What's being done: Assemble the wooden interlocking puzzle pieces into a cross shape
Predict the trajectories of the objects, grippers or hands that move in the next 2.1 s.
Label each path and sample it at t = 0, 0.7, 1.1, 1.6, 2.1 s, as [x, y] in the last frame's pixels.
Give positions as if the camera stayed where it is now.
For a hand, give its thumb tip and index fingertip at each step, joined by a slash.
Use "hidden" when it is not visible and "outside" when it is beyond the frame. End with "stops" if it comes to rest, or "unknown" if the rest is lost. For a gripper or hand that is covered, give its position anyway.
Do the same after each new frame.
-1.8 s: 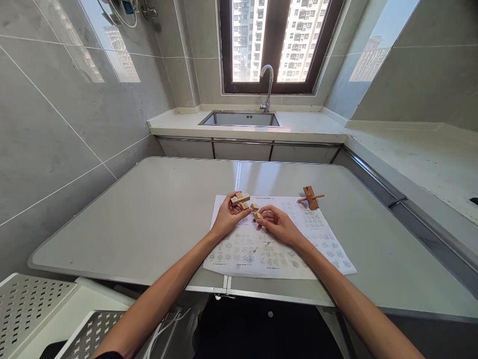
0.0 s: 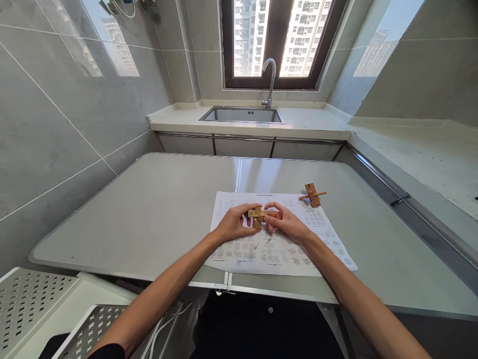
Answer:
wooden interlocking puzzle assembly: [255, 215] [255, 217] [255, 213] [254, 215] [270, 199]
left hand: [259, 228]/[263, 207] [258, 231]/[264, 210] [261, 227]/[263, 205] [264, 229]/[263, 204] [256, 214]/[253, 191]
right hand: [265, 218]/[265, 210] [264, 220]/[266, 211] [265, 210]/[260, 209] [264, 211]/[268, 223] [276, 196]/[275, 208]

